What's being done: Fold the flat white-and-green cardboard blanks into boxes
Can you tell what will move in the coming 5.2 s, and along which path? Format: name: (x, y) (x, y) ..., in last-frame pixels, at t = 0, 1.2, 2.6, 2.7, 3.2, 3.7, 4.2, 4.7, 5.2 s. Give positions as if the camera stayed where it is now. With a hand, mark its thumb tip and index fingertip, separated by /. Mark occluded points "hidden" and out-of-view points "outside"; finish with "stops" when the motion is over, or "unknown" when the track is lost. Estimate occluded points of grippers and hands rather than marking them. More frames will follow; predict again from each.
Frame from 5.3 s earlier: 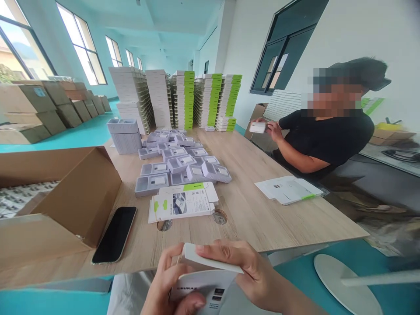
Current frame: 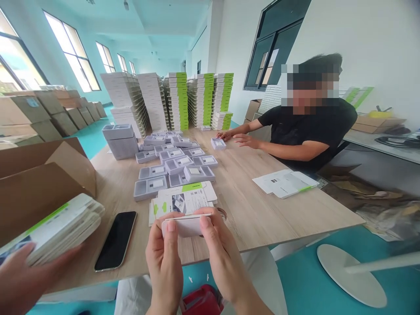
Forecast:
white-and-green cardboard box: (187, 227) (184, 230) (183, 215) (183, 216) (199, 228) (191, 232) (190, 218) (249, 201) (257, 200)
right hand: (204, 214)/(194, 223) (200, 219)/(194, 225) (197, 207)/(189, 208) (199, 208)/(190, 207) (212, 217)/(200, 221) (218, 209)/(201, 201) (208, 212)/(199, 202) (249, 194)/(251, 195) (223, 198)/(221, 190)

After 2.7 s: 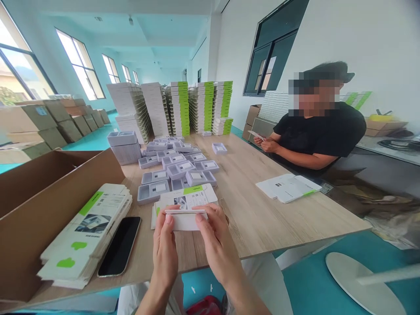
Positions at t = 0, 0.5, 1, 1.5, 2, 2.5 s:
white-and-green cardboard box: (186, 220) (200, 232) (193, 235) (192, 223) (251, 206) (259, 205)
left hand: (169, 213)/(178, 210) (183, 234)/(182, 218) (182, 221)/(179, 215) (199, 228)/(188, 226) (184, 226)/(184, 213) (173, 221)/(181, 214)
right hand: (201, 213)/(192, 212) (213, 221)/(202, 225) (219, 213)/(202, 205) (210, 216)/(201, 207) (251, 199)/(252, 200) (225, 204)/(223, 195)

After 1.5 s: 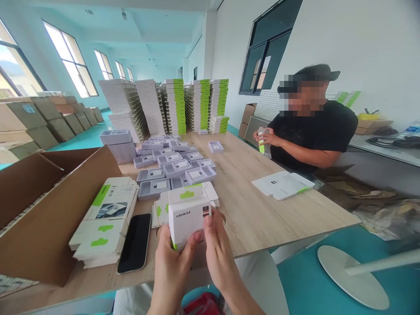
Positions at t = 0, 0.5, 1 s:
white-and-green cardboard box: (189, 223) (248, 204) (256, 203)
white-and-green cardboard box: (194, 190) (194, 190) (186, 204)
left hand: (197, 228)/(185, 226) (181, 226)/(182, 212) (170, 221)/(178, 213)
right hand: (207, 216)/(198, 207) (248, 197)/(249, 198) (222, 202)/(220, 194)

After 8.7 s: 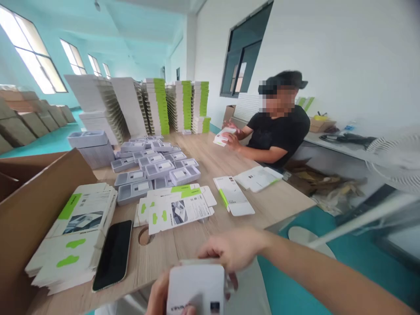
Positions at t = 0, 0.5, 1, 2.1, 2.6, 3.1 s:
white-and-green cardboard box: (196, 290) (171, 306) outside outside outside (181, 303)
right hand: (205, 282)/(207, 283) (198, 307)/(185, 290) (190, 298)/(206, 301) (177, 313)/(212, 301) outside/(206, 313) (205, 267)/(191, 274)

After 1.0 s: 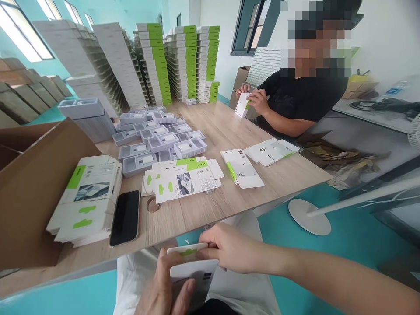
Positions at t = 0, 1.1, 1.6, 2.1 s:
white-and-green cardboard box: (194, 273) (195, 282) (201, 291) (191, 264)
left hand: (187, 274)/(181, 256) (177, 305)/(188, 271) outside/(187, 295) unknown
right hand: (199, 255)/(214, 259) (187, 269)/(220, 260) (188, 279)/(214, 270) (214, 235)/(199, 239)

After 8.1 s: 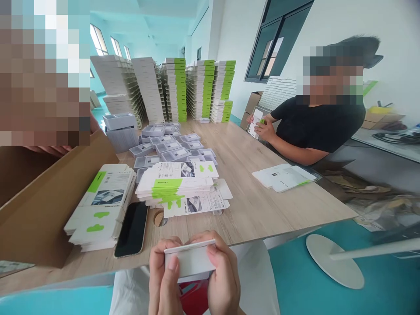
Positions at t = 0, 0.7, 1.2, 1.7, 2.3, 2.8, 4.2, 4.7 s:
white-and-green cardboard box: (190, 261) (190, 248) (178, 234) (260, 190) (253, 184) stops
white-and-green cardboard blank: hidden hidden hidden hidden (177, 175) (181, 235) (202, 263) (196, 249)
left hand: (170, 247)/(173, 248) (173, 232)/(173, 224) (163, 227)/(160, 224) (185, 219)/(188, 212) (183, 239)/(187, 235) unknown
right hand: (212, 241)/(194, 255) (217, 223)/(203, 207) (192, 251)/(194, 222) (262, 176)/(262, 177) (197, 189)/(190, 180) (223, 216)/(212, 217) (202, 251)/(202, 242) (209, 227)/(196, 216)

